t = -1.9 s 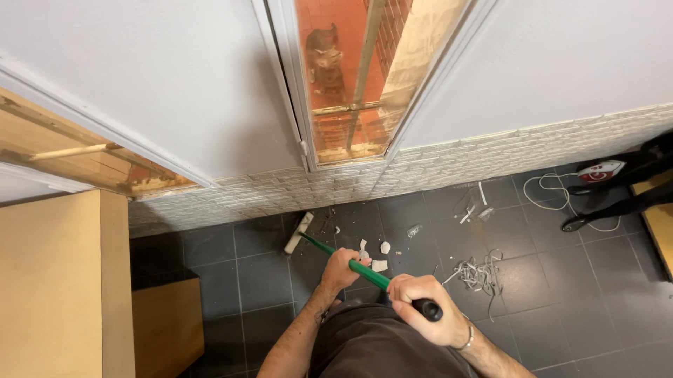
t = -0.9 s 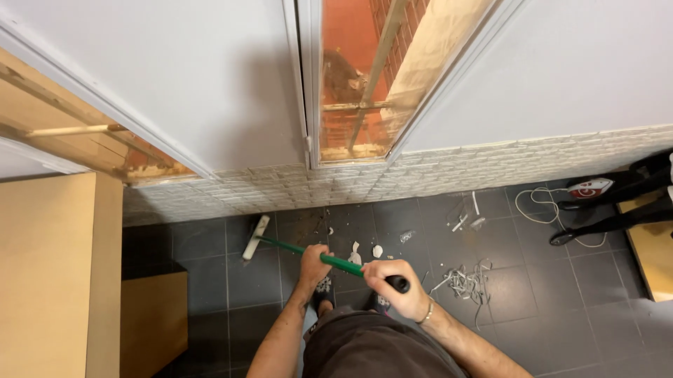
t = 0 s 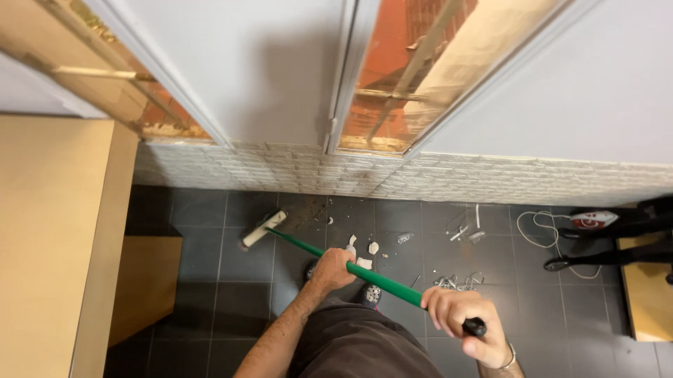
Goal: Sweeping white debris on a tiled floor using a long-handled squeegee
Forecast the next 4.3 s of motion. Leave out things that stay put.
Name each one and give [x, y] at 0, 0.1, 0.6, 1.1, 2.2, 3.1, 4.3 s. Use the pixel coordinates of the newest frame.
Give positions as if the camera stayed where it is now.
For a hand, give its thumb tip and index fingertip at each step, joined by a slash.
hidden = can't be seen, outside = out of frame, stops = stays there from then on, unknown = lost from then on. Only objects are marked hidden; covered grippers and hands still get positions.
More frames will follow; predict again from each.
green-handled broom with white head: [353, 269] [346, 269] [331, 277] [334, 276] [210, 229] [210, 241] [203, 236]
left hand: [351, 271]/[349, 272] [342, 274]/[339, 274] [333, 278]/[332, 278] [328, 281]/[326, 277] [202, 227]/[195, 232] [209, 241]/[205, 246] [196, 232]/[194, 241]
right hand: [465, 345]/[463, 339] [480, 346]/[452, 340] [438, 338]/[432, 335] [435, 323]/[430, 317] [279, 241]/[270, 231] [267, 263]/[262, 249] [273, 257]/[266, 244]

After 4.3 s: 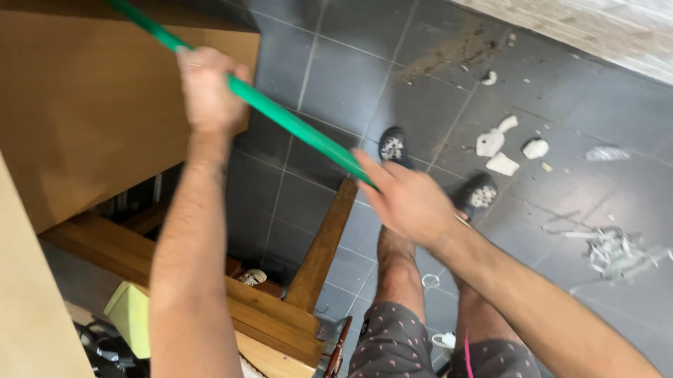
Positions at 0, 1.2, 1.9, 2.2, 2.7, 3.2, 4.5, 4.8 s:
green-handled broom with white head: [242, 89] outside [166, 2] [221, 61] [231, 25] outside [249, 133] [181, 76]
left hand: [240, 66]/[236, 83] outside [193, 2]/[198, 7] [264, 52]/[258, 57] [270, 41]/[268, 54] outside [288, 104]/[276, 127] [246, 71]/[221, 75]
right hand: [362, 187]/[357, 151] [188, 47]/[206, 61] [121, 36]/[166, 66] [216, 167]/[257, 196] [283, 164]/[307, 207] outside [334, 369]/outside [153, 236]/[206, 237]

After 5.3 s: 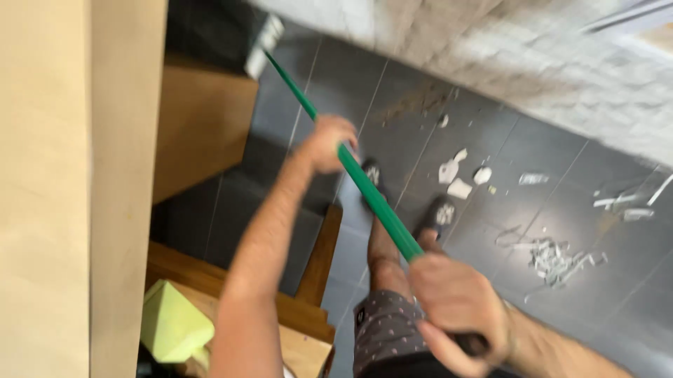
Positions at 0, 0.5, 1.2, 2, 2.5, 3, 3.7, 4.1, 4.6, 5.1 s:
green-handled broom with white head: [347, 160] [473, 249] [318, 125] [403, 184] [332, 139] [296, 109] [391, 208] [418, 225] [453, 255] [353, 230]
left hand: [359, 163]/[354, 151] [489, 243]/[460, 242] [321, 125]/[323, 119] [412, 180]/[389, 185] [326, 147]/[331, 144] [296, 122]/[302, 117] [399, 207]/[389, 193] [402, 203]/[382, 207] [428, 227]/[417, 229] [355, 213]/[345, 210]

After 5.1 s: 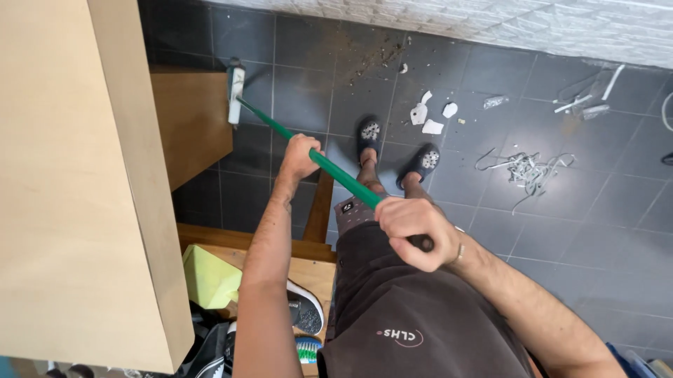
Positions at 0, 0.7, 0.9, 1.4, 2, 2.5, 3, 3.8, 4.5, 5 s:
green-handled broom with white head: [319, 160] [339, 92] [319, 82] [425, 133] [365, 108] [375, 128] [290, 100] [257, 92] [258, 105] [393, 136]
left hand: [329, 158]/[321, 157] [341, 93]/[336, 97] [325, 87]/[320, 86] [420, 136]/[416, 137] [360, 115]/[360, 109] [350, 133]/[354, 131] [284, 110]/[282, 103] [268, 91]/[257, 90] [267, 106]/[257, 103] [403, 125]/[389, 131]
right hand: [394, 239]/[410, 253] [456, 141]/[473, 159] [403, 120]/[418, 146] [653, 267]/[650, 269] [480, 172]/[485, 197] [498, 219]/[475, 211] [354, 139]/[345, 128] [305, 133]/[302, 119] [305, 142]/[301, 128] [474, 198]/[467, 174]

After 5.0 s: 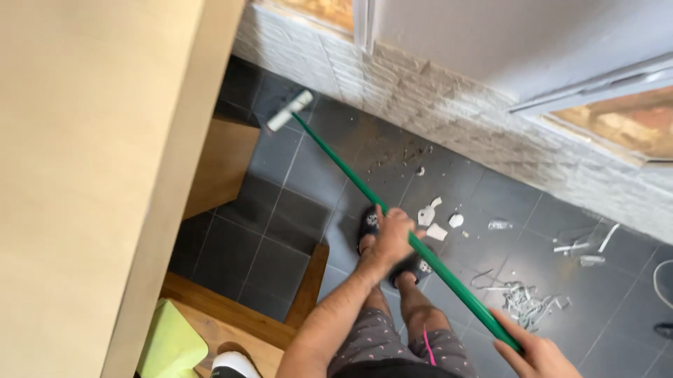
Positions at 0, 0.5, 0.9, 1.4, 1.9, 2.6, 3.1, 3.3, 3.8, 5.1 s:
green-handled broom with white head: [414, 243] [378, 210] [393, 222] [462, 313] [411, 262] [357, 210] [350, 216] [358, 226] [401, 243] [439, 264]
left hand: [424, 233]/[409, 235] [394, 199]/[376, 204] [407, 204]/[392, 204] [433, 253]/[412, 262] [395, 222]/[375, 228] [370, 205]/[352, 212] [366, 212]/[350, 218] [372, 224]/[357, 227] [391, 209]/[378, 214] [408, 231]/[406, 232]
right hand: [492, 335]/[485, 305] [459, 335]/[446, 280] [475, 341]/[489, 370] outside outside unknown

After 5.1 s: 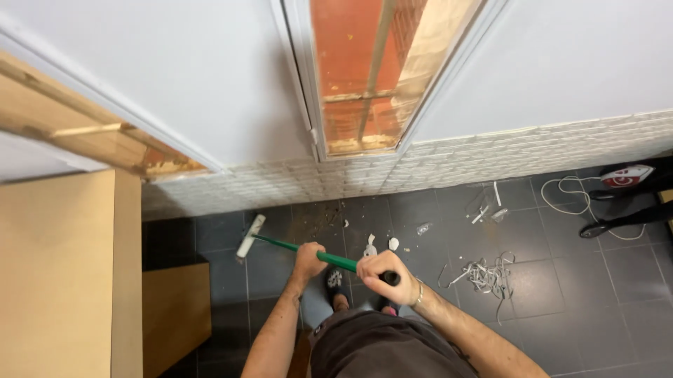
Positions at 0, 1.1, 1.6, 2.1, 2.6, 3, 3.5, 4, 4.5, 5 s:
green-handled broom with white head: [324, 257] [305, 283] [341, 280] [316, 277] [294, 263] [353, 264] [304, 298] [330, 283] [304, 299] [299, 316]
left hand: [325, 257]/[323, 258] [321, 277]/[303, 287] [365, 276]/[348, 283] [337, 268]/[327, 275] [309, 263]/[298, 267] [373, 268]/[354, 270] [318, 293]/[309, 299] [346, 278]/[337, 282] [326, 289]/[318, 296] [306, 304]/[298, 317]
right hand: [361, 277]/[383, 288] [339, 327]/[365, 324] [366, 340]/[403, 344] [361, 328]/[394, 329] [318, 294]/[343, 299] [385, 323]/[416, 325] [376, 344]/[370, 338] [359, 317]/[387, 325] [337, 339]/[366, 334] [310, 327]/[337, 320]

